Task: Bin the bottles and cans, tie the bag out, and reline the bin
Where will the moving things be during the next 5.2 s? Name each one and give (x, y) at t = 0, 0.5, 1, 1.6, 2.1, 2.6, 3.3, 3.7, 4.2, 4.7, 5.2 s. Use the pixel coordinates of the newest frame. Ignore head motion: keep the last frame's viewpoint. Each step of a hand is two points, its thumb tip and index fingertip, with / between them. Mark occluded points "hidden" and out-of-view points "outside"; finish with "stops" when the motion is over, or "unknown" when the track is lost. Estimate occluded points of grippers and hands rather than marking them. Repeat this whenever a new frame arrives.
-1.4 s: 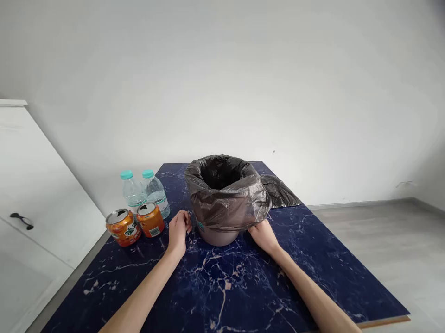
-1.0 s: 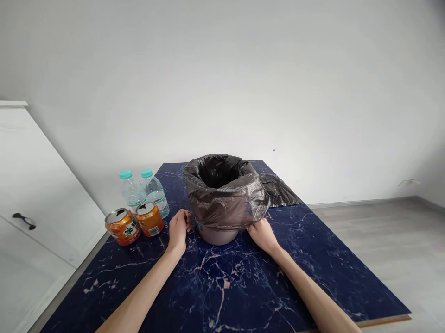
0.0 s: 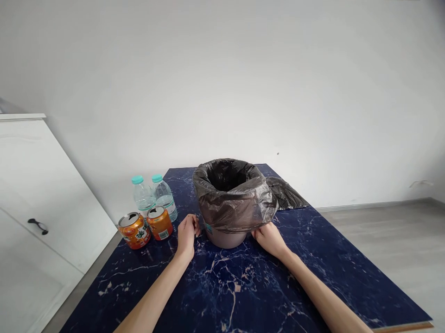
clear water bottle with teal cap: (164, 197) (164, 197) (164, 197) (164, 197) (170, 198) (211, 88) (252, 161) (238, 170) (235, 177) stops
left hand: (196, 216)/(196, 225) (198, 217)/(198, 226) (180, 225)/(182, 233) (166, 176)/(156, 165) (170, 179)/(166, 173) (171, 77)/(154, 55) (246, 146)/(242, 143) (236, 162)/(230, 158) (229, 164)/(226, 163) (168, 163)/(159, 157) (148, 181)/(147, 176)

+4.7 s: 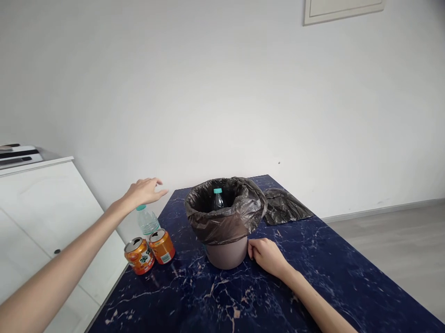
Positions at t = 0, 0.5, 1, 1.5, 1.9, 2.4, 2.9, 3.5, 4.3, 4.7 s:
clear water bottle with teal cap: (148, 223) (147, 223) (185, 159) (228, 182) (230, 197) (234, 200) stops
orange soda can: (162, 247) (162, 247) (162, 247) (162, 247) (162, 247) (162, 247) (161, 247) (173, 166) (202, 198) (214, 211)
left hand: (168, 190)/(161, 185) (152, 208)/(152, 203) (188, 150)/(189, 132) (233, 162)/(235, 152) (239, 192)/(241, 182) (203, 175)/(205, 173) (163, 249)/(164, 231) (171, 171)/(157, 155) unknown

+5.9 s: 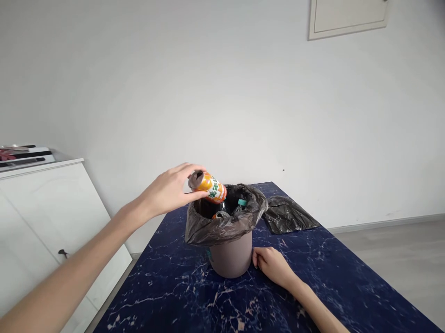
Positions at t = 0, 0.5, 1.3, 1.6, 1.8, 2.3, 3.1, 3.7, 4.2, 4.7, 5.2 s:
orange soda can: (208, 187) (224, 203) (216, 211) (216, 211) (216, 211) hidden hidden hidden hidden hidden hidden
black trash bag: (225, 220) (225, 220) (225, 220) (222, 214) (220, 212) (219, 194) (220, 200) (218, 202) (212, 201) (216, 197) (223, 201)
left hand: (206, 192)/(206, 174) (223, 210)/(231, 195) (189, 206)/(190, 220) (193, 202)/(195, 204) (196, 192)/(194, 192) (164, 192)/(159, 188) (195, 199)/(201, 192) (192, 169)/(196, 183) (215, 176)/(210, 184) (207, 163)/(207, 177) (219, 193)/(216, 201)
right hand: (262, 259)/(256, 268) (262, 259)/(257, 267) (260, 242)/(257, 243) (257, 183)/(256, 189) (247, 186)/(251, 176) (289, 186)/(297, 178) (253, 204)/(247, 183) (240, 163)/(247, 173) (212, 204)/(212, 200) (225, 164)/(225, 170) (234, 159)/(232, 164)

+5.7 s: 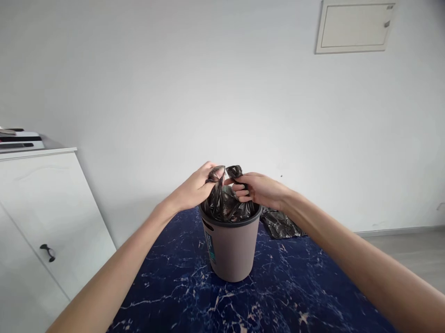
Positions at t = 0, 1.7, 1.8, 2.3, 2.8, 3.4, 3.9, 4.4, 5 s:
black trash bag: (229, 201) (243, 204) (243, 205) (237, 203) (231, 206) (228, 206) (220, 205) (229, 205) (284, 153)
left hand: (223, 177)/(226, 180) (233, 199)/(236, 197) (230, 197)/(233, 202) (235, 195)/(235, 201) (228, 181)/(224, 200) (207, 187)/(209, 197) (187, 195)/(198, 199) (198, 230)/(203, 240) (203, 238)/(206, 246)
right hand: (234, 181)/(236, 181) (232, 192)/(236, 196) (236, 197)/(238, 206) (253, 192)/(240, 191) (245, 195)/(231, 194) (252, 213)/(242, 204) (222, 213)/(225, 203) (232, 195)/(234, 195) (318, 115)/(322, 117)

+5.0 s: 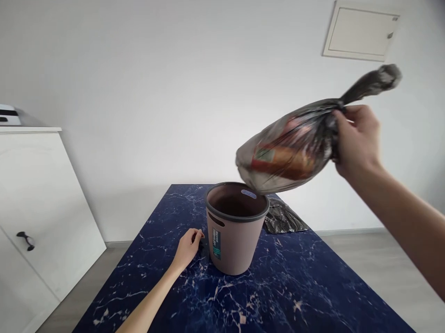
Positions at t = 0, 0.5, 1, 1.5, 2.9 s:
black trash bag: (292, 150) (342, 237) (316, 256) stops
right hand: (335, 113)/(337, 115) (367, 205)/(375, 206) (340, 233)/(352, 240) (352, 229)/(353, 237) (264, 287)/(260, 297)

